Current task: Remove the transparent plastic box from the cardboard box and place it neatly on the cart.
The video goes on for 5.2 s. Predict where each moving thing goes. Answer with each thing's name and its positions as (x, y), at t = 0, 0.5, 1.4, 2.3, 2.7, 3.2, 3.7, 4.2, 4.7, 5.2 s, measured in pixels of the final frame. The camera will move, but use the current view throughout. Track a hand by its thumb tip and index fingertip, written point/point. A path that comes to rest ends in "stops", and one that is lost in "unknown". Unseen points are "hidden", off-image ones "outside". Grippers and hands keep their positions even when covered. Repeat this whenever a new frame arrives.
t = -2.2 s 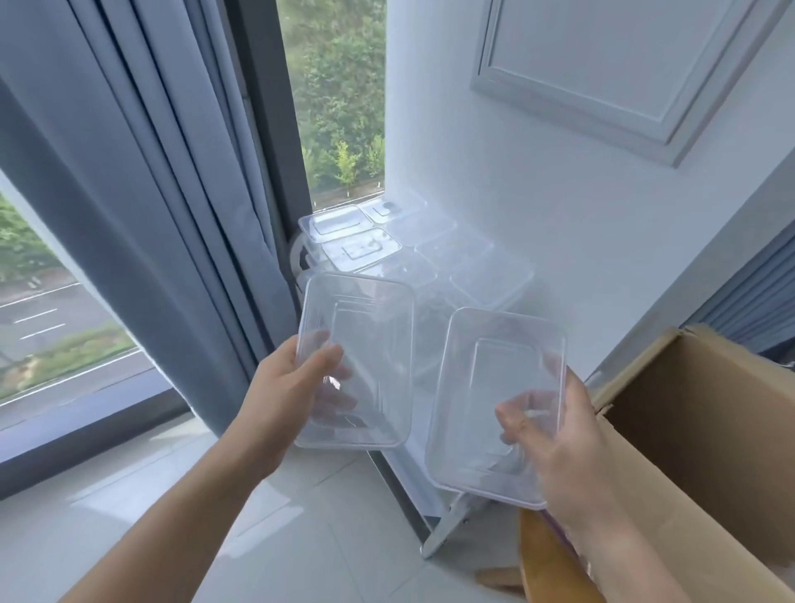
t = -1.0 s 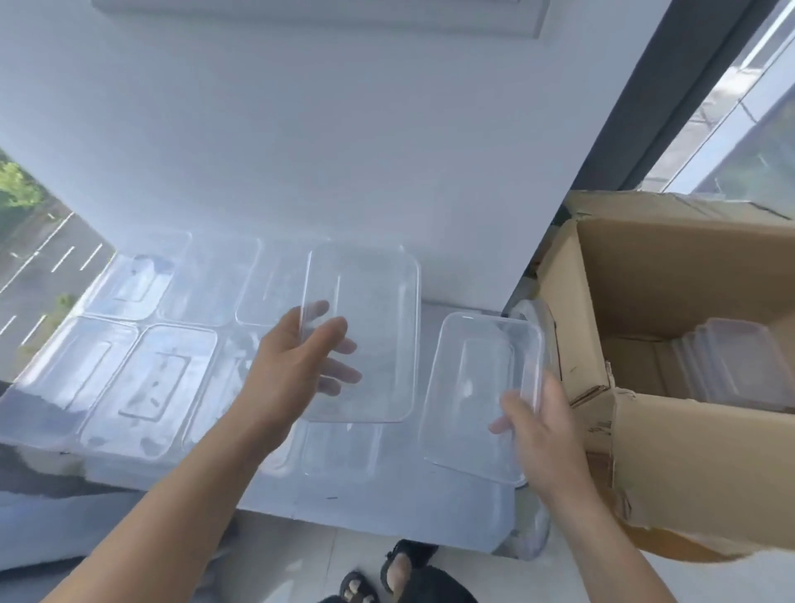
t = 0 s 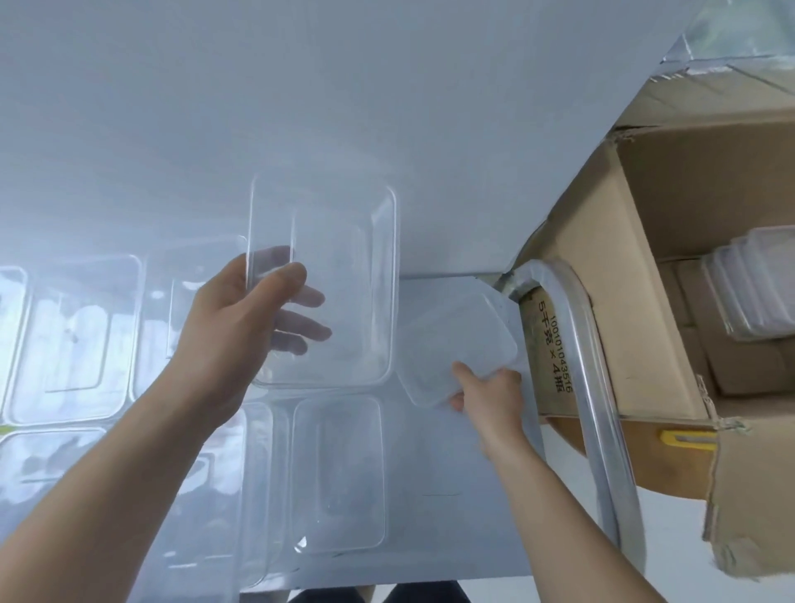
clear plastic lidded box: (457, 347) (457, 340) (446, 318) (453, 321) (451, 320) (451, 320) hidden hidden hidden hidden
clear plastic lidded box: (323, 281) (326, 285) (320, 290) (358, 292) (350, 285) (367, 286) (468, 350) (458, 327) (448, 315) (446, 314)
left hand: (299, 275)/(301, 256) (303, 277)/(302, 254) (293, 284)/(291, 261) (340, 285)/(330, 269) (336, 276)/(323, 264) (348, 276)/(340, 258) (425, 300)/(417, 273) (383, 302)/(390, 281) (350, 309)/(355, 285) (346, 307)/(350, 284)
right hand: (455, 364)/(480, 378) (449, 368)/(470, 321) (448, 336)/(496, 300) (460, 334)/(486, 297) (459, 339)/(487, 303) (465, 315)/(500, 285) (522, 323)/(536, 300) (504, 335)/(516, 327) (492, 321)/(501, 338) (491, 319)/(514, 328)

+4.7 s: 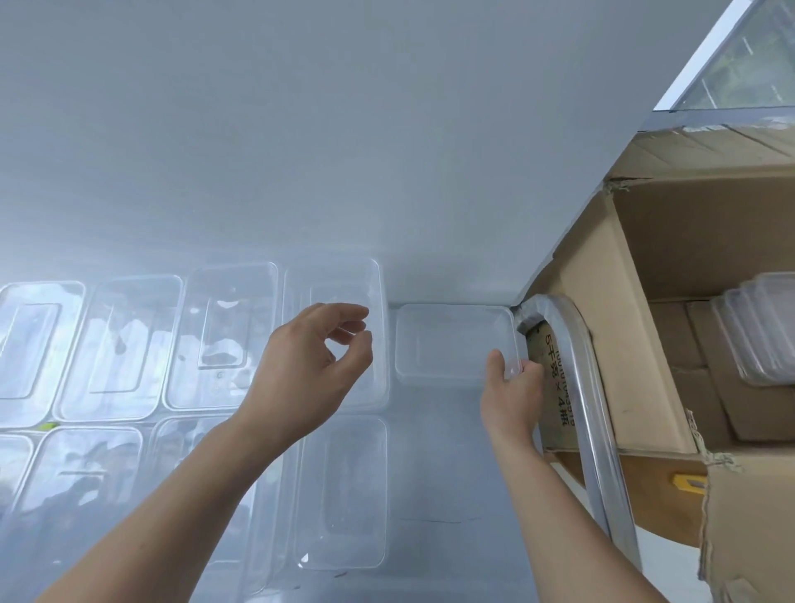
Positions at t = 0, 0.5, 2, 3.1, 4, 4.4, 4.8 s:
clear plastic lidded box: (778, 321) (778, 321) (778, 321) (778, 321) (778, 321) outside (780, 325)
left hand: (363, 332)/(369, 311) (360, 330)/(365, 310) outside/(495, 572) outside outside outside outside
right hand: (498, 351)/(507, 369) (497, 350)/(520, 360) outside outside outside outside (789, 325)/outside

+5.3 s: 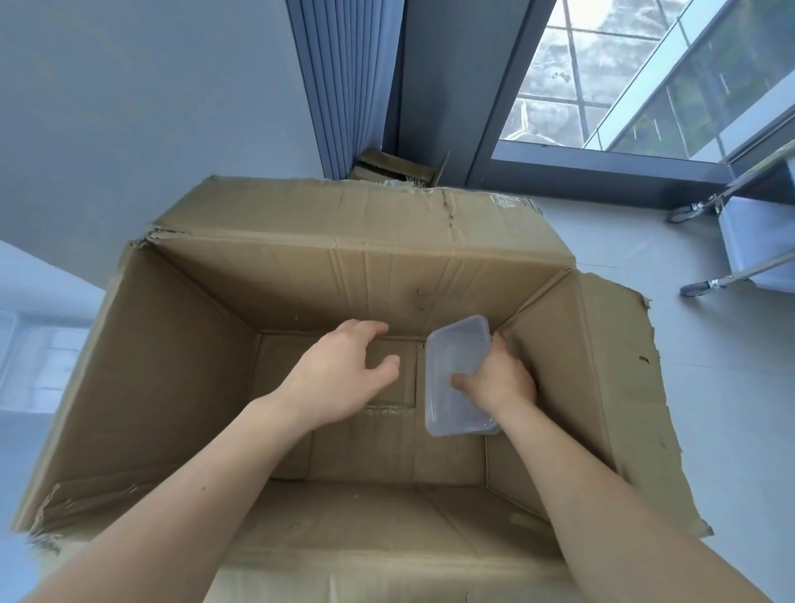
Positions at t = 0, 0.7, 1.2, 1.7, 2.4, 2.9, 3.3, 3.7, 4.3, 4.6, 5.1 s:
clear plastic lidded box: (461, 375) (327, 374) (371, 359) (384, 354) (340, 355) (161, 424) outside outside hidden hidden outside
clear plastic lidded box: hidden (440, 402) (464, 383) (460, 381) (459, 377) (385, 427) outside outside hidden hidden outside
left hand: (396, 353)/(385, 319) (303, 343)/(316, 361) (355, 336)/(360, 347) (370, 331)/(373, 346) (319, 329)/(328, 341) (126, 387)/(159, 379) outside outside unknown
right hand: (450, 375)/(490, 339) (434, 322)/(425, 319) (463, 366)/(488, 354) (448, 380)/(480, 354) (440, 375)/(498, 320) (387, 386)/(450, 341) (296, 560)/(405, 450) outside unknown

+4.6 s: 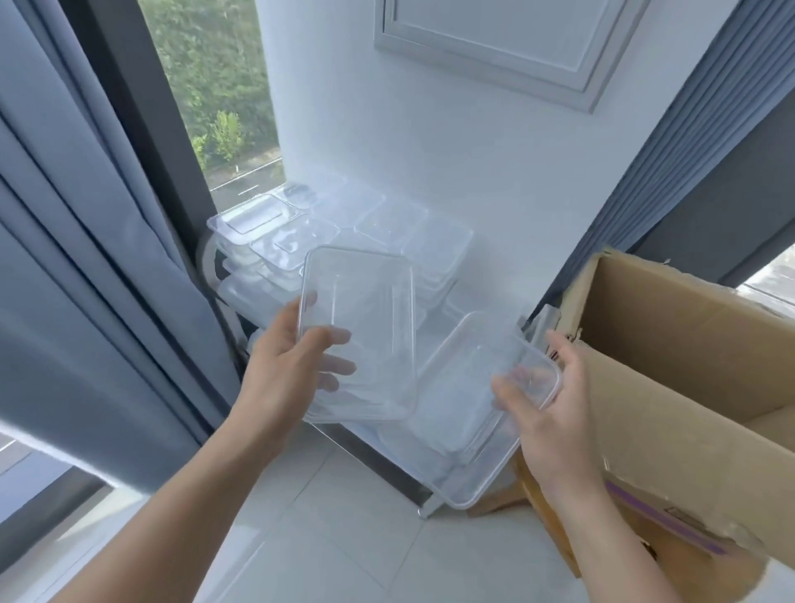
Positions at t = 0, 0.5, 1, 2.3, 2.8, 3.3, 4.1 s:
clear plastic lidded box: (358, 333) (391, 256) (430, 208) (453, 219) (454, 219) (487, 242) (493, 289)
clear plastic lidded box: (470, 410) (474, 332) (487, 299) (488, 307) (489, 303) hidden hidden
left hand: (332, 333)/(329, 296) (372, 247)/(369, 230) (417, 196)/(422, 184) (445, 207)/(453, 199) (450, 207)/(449, 202) (481, 225)/(492, 222) (458, 220)/(464, 220)
right hand: (493, 376)/(540, 335) (490, 321)/(522, 307) (502, 288)/(531, 306) (505, 306)/(518, 330) (510, 300)/(537, 330) (514, 231)/(541, 232) (517, 295)/(519, 304)

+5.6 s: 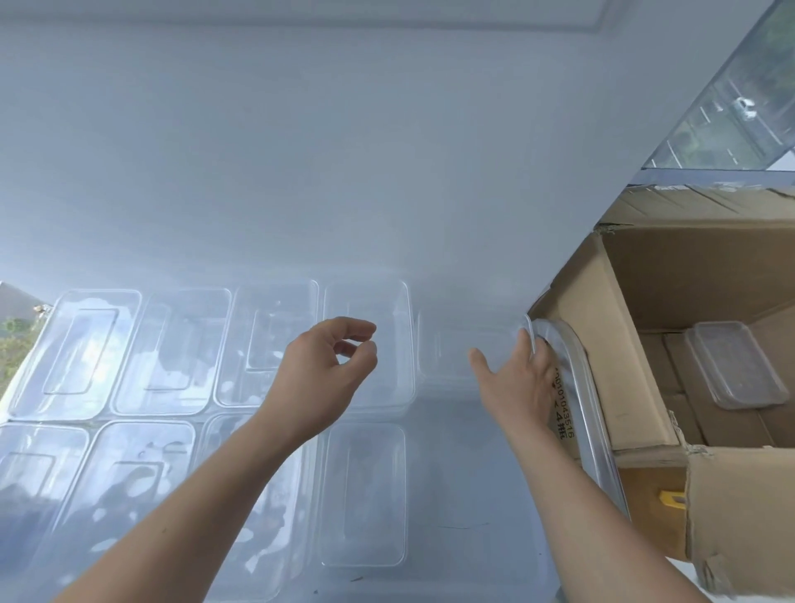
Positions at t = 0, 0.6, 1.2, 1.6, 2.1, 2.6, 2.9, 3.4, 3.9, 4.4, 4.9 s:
clear plastic lidded box: (739, 363) (739, 363) (739, 363) (739, 363) (739, 363) (739, 363) (739, 363) (739, 363) (735, 362) (729, 374) (776, 326)
left hand: (367, 341)/(373, 326) (413, 360)/(410, 320) (729, 601)/(703, 490) outside outside outside outside outside/(766, 282) (746, 312)/(706, 297) (746, 322)/(699, 307) (778, 295)/(754, 319)
right hand: (475, 349)/(528, 328) (493, 374)/(531, 349) outside outside outside outside outside (776, 316)/(772, 311) (720, 341)/(743, 320) (722, 348)/(738, 334) (782, 282)/(774, 278)

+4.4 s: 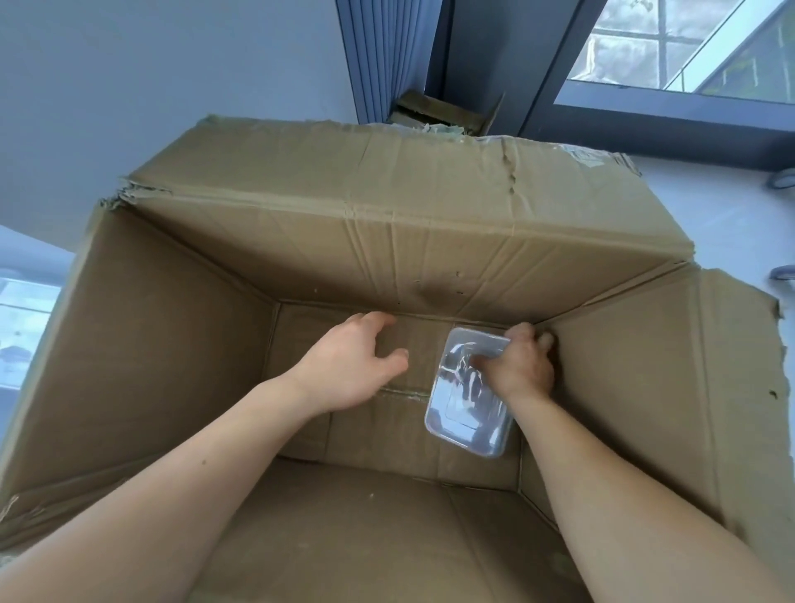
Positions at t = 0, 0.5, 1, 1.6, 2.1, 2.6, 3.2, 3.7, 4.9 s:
clear plastic lidded box: (473, 390) (377, 372) (371, 367) (344, 356) (118, 447) hidden hidden hidden outside
clear plastic lidded box: hidden (468, 437) (477, 400) (453, 396) (400, 489) hidden hidden hidden outside
left hand: (406, 348)/(391, 313) (355, 334)/(360, 355) (335, 332)/(342, 349) (316, 331)/(312, 336) (35, 416)/(74, 397) unknown
right hand: (471, 360)/(504, 343) (395, 310)/(419, 298) (469, 376)/(502, 348) (444, 383)/(464, 357) (417, 462)/(464, 403) unknown

